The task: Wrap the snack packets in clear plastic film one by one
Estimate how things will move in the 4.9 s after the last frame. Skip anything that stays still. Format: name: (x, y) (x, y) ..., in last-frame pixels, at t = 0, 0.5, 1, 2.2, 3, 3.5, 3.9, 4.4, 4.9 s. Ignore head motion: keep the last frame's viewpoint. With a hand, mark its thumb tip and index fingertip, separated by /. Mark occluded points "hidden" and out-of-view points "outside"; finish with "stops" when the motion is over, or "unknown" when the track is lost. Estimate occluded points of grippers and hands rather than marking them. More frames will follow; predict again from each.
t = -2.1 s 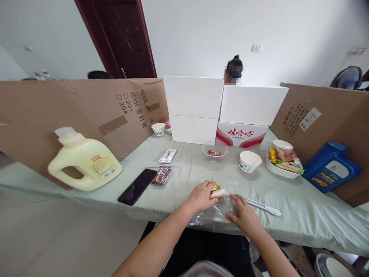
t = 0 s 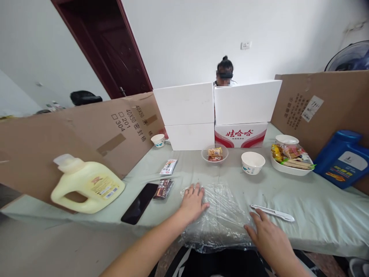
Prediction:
clear plastic film sheet: (218, 218) (212, 223) (223, 231) (223, 208) (219, 201) (222, 204) (224, 206) (221, 207) (220, 208)
left hand: (210, 204)/(206, 190) (198, 200)/(198, 186) (171, 234)/(182, 224) (196, 198)/(196, 191) (193, 190)/(190, 182) (220, 214)/(223, 196) (221, 214)/(220, 193) (195, 227)/(199, 210) (190, 208)/(194, 210)
right hand: (245, 221)/(245, 213) (224, 203)/(225, 188) (261, 231)/(254, 214) (253, 206)/(252, 199) (248, 199)/(247, 192) (245, 196)/(246, 191) (227, 211)/(231, 192) (248, 238)/(241, 219) (253, 219)/(248, 217)

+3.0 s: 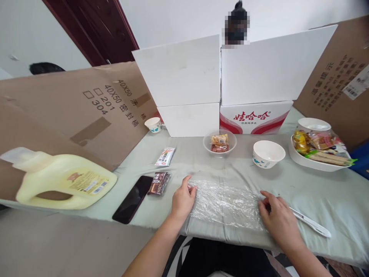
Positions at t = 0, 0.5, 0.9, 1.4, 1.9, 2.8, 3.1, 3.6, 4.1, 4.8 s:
clear plastic film sheet: (225, 204) (229, 208) (231, 209) (228, 212) (227, 215) (228, 210) (231, 208) (234, 224) (238, 229) (219, 210)
left hand: (193, 187)/(190, 177) (225, 218)/(229, 196) (227, 219)/(226, 192) (195, 232)/(200, 213) (189, 212)/(194, 213) (197, 194)/(197, 187) (225, 223)/(224, 200) (220, 229)/(224, 215) (237, 254)/(248, 242) (236, 252)/(243, 237)
right hand: (261, 202)/(260, 193) (259, 199)/(260, 192) (234, 214)/(238, 190) (260, 250)/(252, 228) (269, 231)/(261, 225) (260, 208)/(262, 199) (227, 235)/(228, 203) (276, 253)/(264, 233) outside/(274, 276) (220, 196)/(218, 195)

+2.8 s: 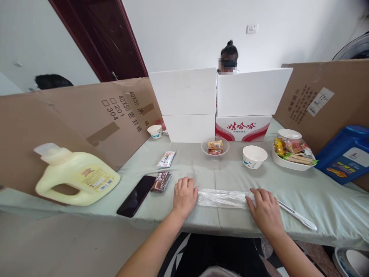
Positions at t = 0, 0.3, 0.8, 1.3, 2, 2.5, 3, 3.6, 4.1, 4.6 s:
clear plastic film sheet: (222, 199) (224, 199) (227, 210) (230, 211) (215, 200) (218, 206) (222, 204) (222, 211) (220, 200) (219, 199)
left hand: (196, 188)/(196, 183) (220, 212)/(219, 193) (216, 216)/(219, 205) (230, 235)/(239, 224) (228, 233)/(234, 220) (216, 207)/(218, 205) (219, 203)/(222, 197) (217, 205)/(224, 203) (212, 201)/(218, 184) (217, 202)/(218, 201)
right hand: (248, 196)/(249, 191) (221, 221)/(222, 196) (260, 233)/(251, 218) (265, 240)/(255, 239) (216, 190)/(213, 190) (215, 190)/(215, 188) (229, 237)/(221, 218) (232, 230)/(225, 231) (225, 193)/(224, 194) (224, 193)/(225, 195)

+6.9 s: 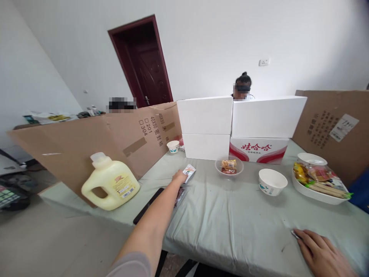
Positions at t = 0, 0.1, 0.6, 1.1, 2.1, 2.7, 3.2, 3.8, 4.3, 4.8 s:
white snack packet: (188, 172) (200, 170) (238, 225) (238, 225) (238, 230) (237, 226) (237, 217) (223, 168) (219, 163) (219, 166)
clear plastic film sheet: (188, 173) (200, 171) (240, 227) (240, 227) (257, 237) (243, 249) (235, 242) (231, 228) stops
white utility knife: (301, 239) (299, 238) (307, 242) (312, 250) stops
left hand: (196, 171)/(193, 168) (203, 172)/(201, 168) (234, 237)/(232, 228) (227, 226)/(227, 209) (222, 234)/(228, 234) (228, 241)/(238, 242) (230, 223)/(233, 209) (216, 173)/(221, 167) (222, 161)/(218, 159) (225, 161)/(224, 156)
right hand: (298, 245)/(292, 232) (298, 242)/(292, 230) (289, 231)/(282, 222) (267, 234)/(255, 225) (291, 237)/(285, 229) (263, 232)/(257, 222) (258, 226)/(249, 217) stops

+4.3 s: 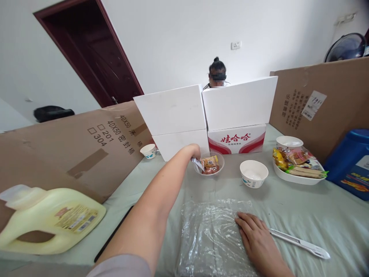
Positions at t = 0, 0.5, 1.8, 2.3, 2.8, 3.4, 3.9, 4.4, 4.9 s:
clear plastic film sheet: (213, 239) (213, 239) (215, 240) (221, 249) (219, 259) (218, 241) (218, 234) (217, 233) (224, 238)
left hand: (200, 161)/(196, 159) (203, 161)/(203, 155) (196, 211)/(197, 199) outside/(195, 273) (183, 276)/outside (183, 222)/(184, 223) (185, 223)/(185, 223) (188, 215)/(188, 216) (225, 253)/(224, 223)
right hand: (241, 229)/(234, 221) (241, 229)/(235, 221) (240, 229)/(235, 213) (252, 226)/(248, 215) outside (257, 236)/(254, 225) (251, 223)/(248, 215) (256, 231)/(248, 223) (263, 229)/(261, 230)

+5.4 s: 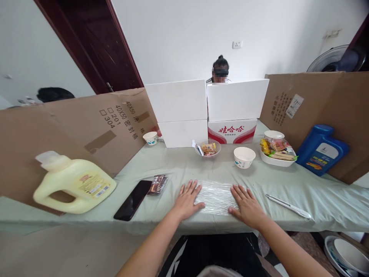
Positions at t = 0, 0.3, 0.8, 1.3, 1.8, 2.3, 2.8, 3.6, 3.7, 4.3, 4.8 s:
clear plastic film sheet: (215, 198) (216, 197) (218, 198) (218, 195) (216, 195) (227, 205) (222, 201) (214, 197) (214, 195) (222, 199) (223, 206)
left hand: (205, 204)/(203, 185) (194, 218)/(198, 201) (189, 202)/(192, 203) (193, 189)/(193, 188) (217, 208)/(213, 190) (213, 207)/(212, 197) (223, 234)/(229, 223) (222, 231)/(227, 223) (220, 223)/(223, 212) (212, 198)/(216, 193) (220, 207)/(220, 201)
right hand: (228, 208)/(230, 189) (244, 226)/(238, 205) (249, 205)/(246, 206) (242, 192)/(243, 195) (216, 216)/(216, 193) (260, 230)/(249, 220) (240, 204)/(234, 208) (215, 184)/(216, 186) (215, 184)/(216, 186) (227, 186)/(229, 179) (231, 223)/(220, 218)

